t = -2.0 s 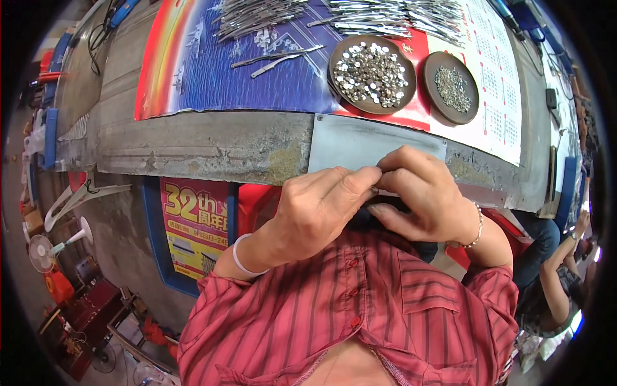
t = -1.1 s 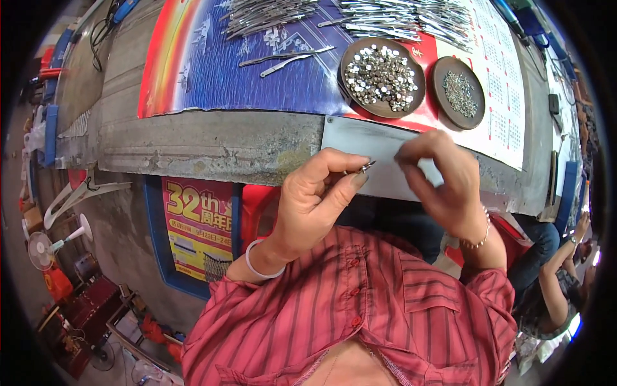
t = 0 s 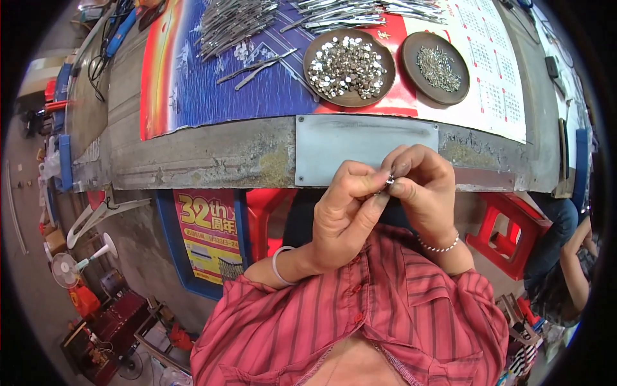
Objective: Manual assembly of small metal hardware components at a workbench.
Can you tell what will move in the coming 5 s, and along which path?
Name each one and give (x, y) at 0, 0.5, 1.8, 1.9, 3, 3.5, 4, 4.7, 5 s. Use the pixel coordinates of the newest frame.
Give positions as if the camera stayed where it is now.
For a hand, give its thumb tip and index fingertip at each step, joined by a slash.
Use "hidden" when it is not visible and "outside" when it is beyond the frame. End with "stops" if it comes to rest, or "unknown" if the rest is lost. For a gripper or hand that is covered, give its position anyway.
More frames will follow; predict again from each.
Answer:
slim metal tool with pointed tip: (388, 182) (397, 179) (365, 176) (367, 176) (389, 162) (414, 134) (377, 130) (397, 130) (390, 127)
left hand: (383, 201)/(389, 178) (385, 202)/(390, 182) (353, 191)/(355, 168) (355, 188)/(357, 165) (377, 172)/(388, 158) (398, 137)/(410, 131) (369, 143)/(386, 128) stops
right hand: (389, 186)/(398, 175) (386, 184)/(397, 178) (398, 179)/(446, 135) (405, 182)/(455, 138) (404, 214)/(414, 211) (360, 226)/(370, 217) (353, 214)/(359, 208) (358, 201)/(355, 181) (374, 222)/(377, 212)

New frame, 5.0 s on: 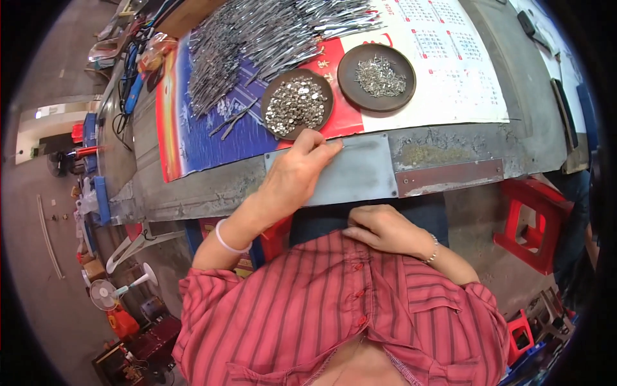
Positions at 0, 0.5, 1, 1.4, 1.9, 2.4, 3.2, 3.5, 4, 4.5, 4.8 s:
slim metal tool with pointed tip: (340, 146) (338, 185) (338, 202) (334, 203) (334, 201) (326, 201) (328, 196) (327, 198) (324, 208) (318, 200) (293, 201)
left hand: (326, 161)/(339, 145) (330, 206)/(333, 175) (334, 219)/(328, 196) (332, 213)/(327, 192) (329, 215)/(325, 197) (320, 214)/(314, 197) (321, 210)/(317, 188) (321, 212)/(314, 194) (317, 218)/(310, 205) (316, 216)/(308, 191) (289, 221)/(287, 195)
right hand: (349, 233)/(355, 224) (341, 191)/(346, 183) (323, 199)/(340, 198) (338, 192)/(340, 196) (332, 201)/(336, 200) (323, 205)/(330, 200) (324, 199)/(328, 196) (327, 197)/(329, 193) (322, 210)/(326, 205) (330, 192)/(323, 193) (298, 208)/(298, 202)

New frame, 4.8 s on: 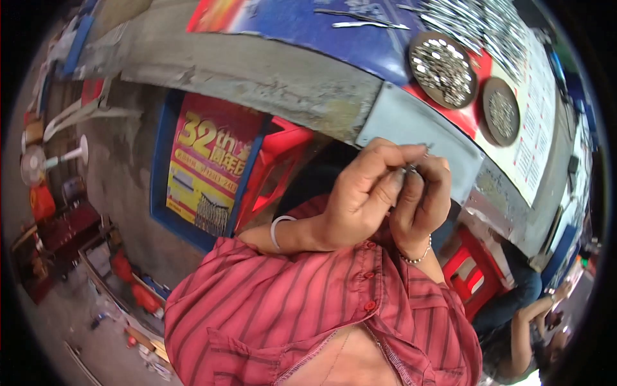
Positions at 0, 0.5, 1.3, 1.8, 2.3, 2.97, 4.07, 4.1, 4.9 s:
slim metal tool with pointed tip: (415, 162) (276, 162) hidden hidden hidden hidden hidden hidden hidden
slim metal tool with pointed tip: (351, 15) (351, 15) (351, 15) (380, 24) (367, 19) (426, 181) (439, 190) (439, 190) (443, 220)
left hand: (397, 179)/(416, 152) (270, 170)/(267, 149) (195, 183)/(194, 178) (380, 28)/(379, 19) (375, 23)/(373, 16) (419, 188)/(431, 179) (429, 195)/(441, 186) (429, 195)/(441, 186) (429, 221)/(436, 211)
right hand: (412, 171)/(414, 165) (365, 167)/(355, 163) (331, 208)/(337, 194) (387, 220)/(394, 209) (510, 154)/(516, 145) (513, 114)/(517, 116) (516, 167)/(518, 168) (511, 168)/(514, 169) (457, 205)/(458, 192)

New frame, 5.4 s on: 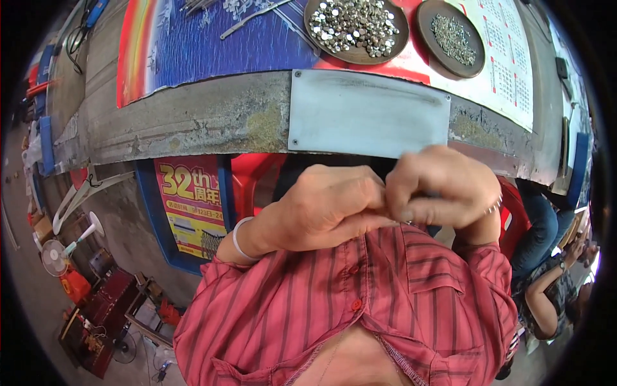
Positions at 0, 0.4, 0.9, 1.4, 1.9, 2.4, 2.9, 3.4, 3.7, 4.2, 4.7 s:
slim metal tool with pointed tip: (401, 220) (377, 172) (343, 136) (350, 119) (389, 139) (400, 149) (398, 151) (404, 161) (403, 166) (424, 160) (405, 157)
left hand: (381, 218)/(380, 203) (362, 180)/(371, 164) (331, 142)/(342, 127) (339, 135)/(351, 110) (377, 161)/(392, 127) (386, 168)/(402, 134) (385, 176)/(399, 138) (389, 181)/(405, 155) (393, 187)/(403, 164) (397, 181)/(418, 156) (387, 181)/(399, 158)
right hand: (401, 217)/(398, 201) (386, 201)/(385, 190) (390, 81)/(377, 55) (388, 139)/(388, 128) (389, 153)/(400, 144) (400, 157)/(415, 152) (396, 162)/(413, 156) (403, 172)/(420, 158) (402, 171)/(410, 156) (411, 161)/(408, 160) (423, 131)/(469, 103)

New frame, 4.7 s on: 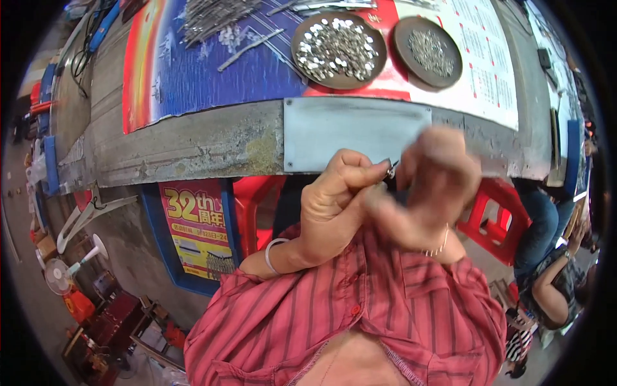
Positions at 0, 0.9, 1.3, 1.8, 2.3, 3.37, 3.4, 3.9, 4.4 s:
slim metal tool with pointed tip: (389, 171) (381, 156) (408, 118) (352, 114) (388, 115) (390, 166) (393, 160) (384, 167) (382, 168)
left hand: (375, 194)/(383, 172) (366, 178)/(372, 157) (386, 123)/(402, 113) (328, 124)/(349, 112) (365, 120)/(385, 111) (377, 183)/(381, 156) (376, 182)/(379, 155) (369, 184)/(370, 162) (365, 183)/(369, 164)
right hand: (403, 145)/(446, 113) (439, 150)/(484, 122) (457, 154)/(460, 148) (452, 155)/(454, 153) (447, 148)/(451, 148) (379, 160)/(391, 161) (377, 160)/(391, 160) (379, 172)/(384, 164) (374, 171)/(384, 164)

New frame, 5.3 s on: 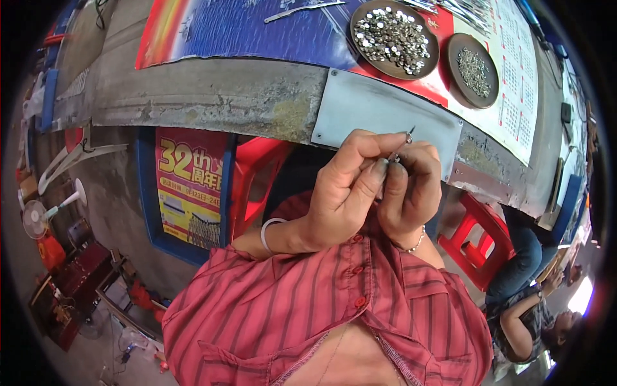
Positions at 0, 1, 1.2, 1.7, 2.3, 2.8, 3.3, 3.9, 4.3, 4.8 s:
slim metal tool with pointed tip: (402, 147) (178, 204) (188, 220) hidden hidden hidden hidden hidden hidden hidden
slim metal tool with pointed tip: (304, 9) (304, 9) (304, 9) (304, 9) (322, 7) (301, 14) (389, 147) (422, 204) (417, 211) (399, 152)
left hand: (384, 170)/(396, 138) (182, 206)/(180, 199) (190, 220)/(189, 217) (176, 214)/(175, 209) (315, 4)/outside (292, 25)/(302, 14) (378, 157)/(386, 145) (402, 198)/(412, 192) (398, 206)/(407, 197) (383, 161)/(398, 149)
right hand: (390, 158)/(399, 152) (268, 178)/(280, 160) (266, 199)/(277, 181) (305, 204)/(305, 188) (474, 141)/(479, 133) (470, 71)/(476, 70) (493, 70)/(489, 79) (432, 191)/(433, 200) (424, 207)/(429, 207) (406, 184)/(414, 171)

